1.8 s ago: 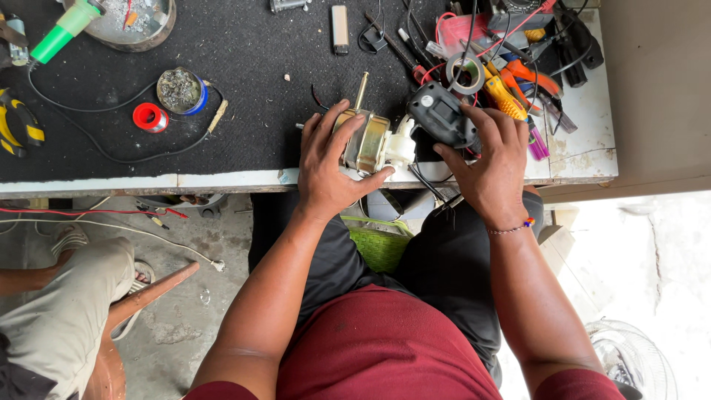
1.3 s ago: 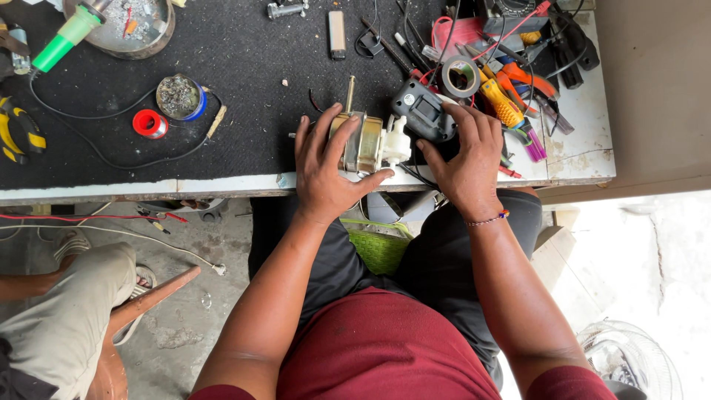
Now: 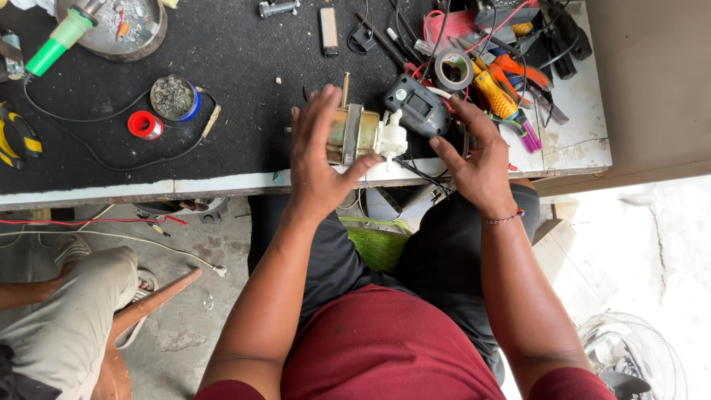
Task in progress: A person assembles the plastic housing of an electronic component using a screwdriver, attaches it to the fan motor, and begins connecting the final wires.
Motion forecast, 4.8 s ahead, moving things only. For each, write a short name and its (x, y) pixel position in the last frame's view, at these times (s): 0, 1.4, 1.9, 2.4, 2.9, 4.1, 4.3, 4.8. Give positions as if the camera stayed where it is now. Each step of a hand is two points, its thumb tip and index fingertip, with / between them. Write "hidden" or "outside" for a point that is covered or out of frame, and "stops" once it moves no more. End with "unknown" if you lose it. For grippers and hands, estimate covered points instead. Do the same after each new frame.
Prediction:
left hand: (379, 162)/(336, 93) (381, 131)/(366, 100) (387, 133)/(374, 100) (387, 160)/(349, 119) (380, 159)/(347, 113) stops
right hand: (433, 141)/(452, 101) (431, 150)/(451, 113) (430, 150)/(450, 112) (421, 139)/(442, 105) (420, 141)/(441, 107) (439, 140)/(456, 111) (491, 125)/(501, 107) (498, 116)/(514, 95)

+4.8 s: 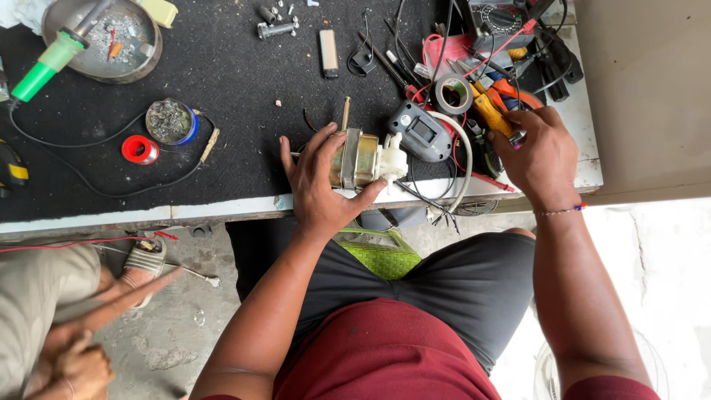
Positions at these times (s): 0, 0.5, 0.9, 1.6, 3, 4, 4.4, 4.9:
brass fan motor with white gearbox: (360, 159) (358, 156) (358, 159) (343, 147) (340, 149) (347, 151) (340, 139) (346, 136)
dark gray plastic housing with cable: (421, 132) (421, 132) (421, 132) (421, 132) (401, 118) (485, 74) (473, 97) (473, 100)
yellow screwdriver with blue cap: (492, 114) (579, 115) (556, 176) (483, 187) (433, 135) (503, 119) (495, 130) (498, 134)
left hand: (385, 181)/(345, 136) (383, 178)/(342, 138) (384, 179)/(341, 138) (351, 157)/(313, 116) (353, 167)/(327, 118) (356, 165)/(330, 124) (357, 151)/(309, 116) (358, 157)/(320, 98)
right hand: (493, 133)/(509, 114) (599, 141)/(587, 129) (546, 152)/(546, 150) (458, 176)/(465, 156) (409, 149)/(414, 95) (469, 99)/(507, 73) (459, 122)/(498, 90) (461, 123)/(498, 92)

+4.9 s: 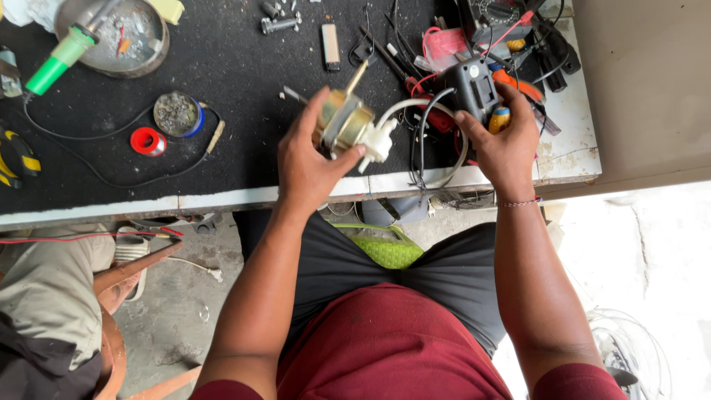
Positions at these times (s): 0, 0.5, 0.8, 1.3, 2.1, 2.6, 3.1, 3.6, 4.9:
brass fan motor with white gearbox: (349, 124) (359, 87) (355, 93) stops
dark gray plastic housing with cable: (472, 89) (470, 87) (472, 88) (473, 91) (478, 92) (483, 94) (480, 99) (481, 103) (485, 103)
yellow screwdriver with blue cap: (498, 122) (491, 124) (492, 126) (491, 128) (497, 131) (500, 134) (495, 138) (512, 143) (447, 175)
left hand: (360, 146)/(323, 87) (370, 111)/(340, 51) (379, 116)/(357, 80) (432, 204)/(400, 168) (370, 152)/(359, 130) (374, 147)/(375, 132) (372, 148)/(377, 131) (374, 146)/(367, 139) (428, 172)/(410, 151)
right hand: (461, 112)/(497, 82) (455, 118)/(495, 82) (457, 119)/(496, 84) (465, 114)/(502, 88) (474, 110)/(505, 87) (471, 118)/(509, 91) (458, 130)/(505, 92) (476, 125)/(509, 95) (420, 168)/(417, 159)

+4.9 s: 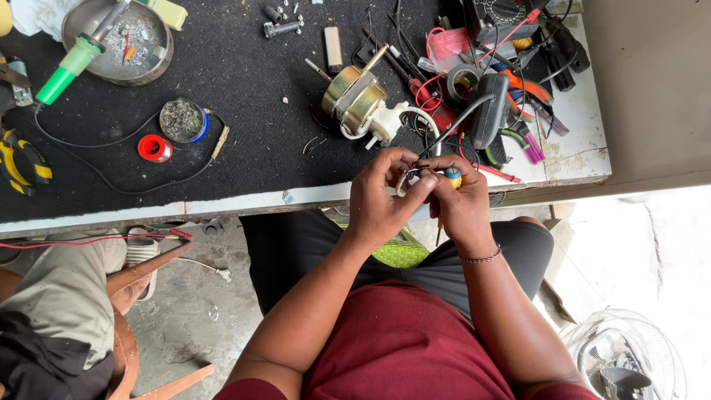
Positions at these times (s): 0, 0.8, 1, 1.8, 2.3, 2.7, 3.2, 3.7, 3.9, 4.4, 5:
yellow screwdriver with blue cap: (451, 181) (440, 183) (444, 181) (449, 184) (448, 184) (451, 182) (451, 179) (458, 177) (453, 178) (458, 174) (460, 169)
left hand: (432, 179)/(413, 158) (422, 162)/(414, 146) (405, 154)/(413, 151) (416, 167)/(407, 163) (422, 180)/(407, 164) (413, 183)/(413, 155) (411, 170)/(415, 160) (410, 165)/(412, 160) (412, 166)/(413, 161) (420, 170)/(422, 158) (405, 167)/(409, 134)
right hand: (423, 174)/(421, 165) (414, 170)/(417, 168) (418, 170)/(421, 162) (423, 171)/(426, 162) (419, 173)/(425, 163) (421, 169)/(428, 160) (422, 166)/(430, 161) (427, 166)/(443, 152) (424, 167)/(431, 158) (427, 159)/(430, 156) (431, 160)/(436, 155)

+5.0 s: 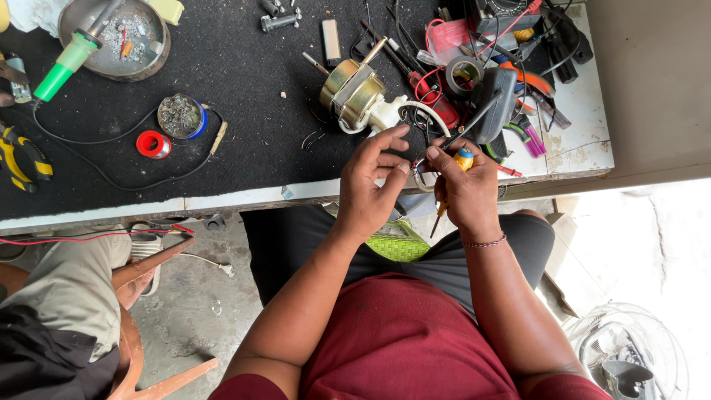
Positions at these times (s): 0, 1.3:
left hand: (404, 163)/(408, 129) (407, 170)/(415, 169)

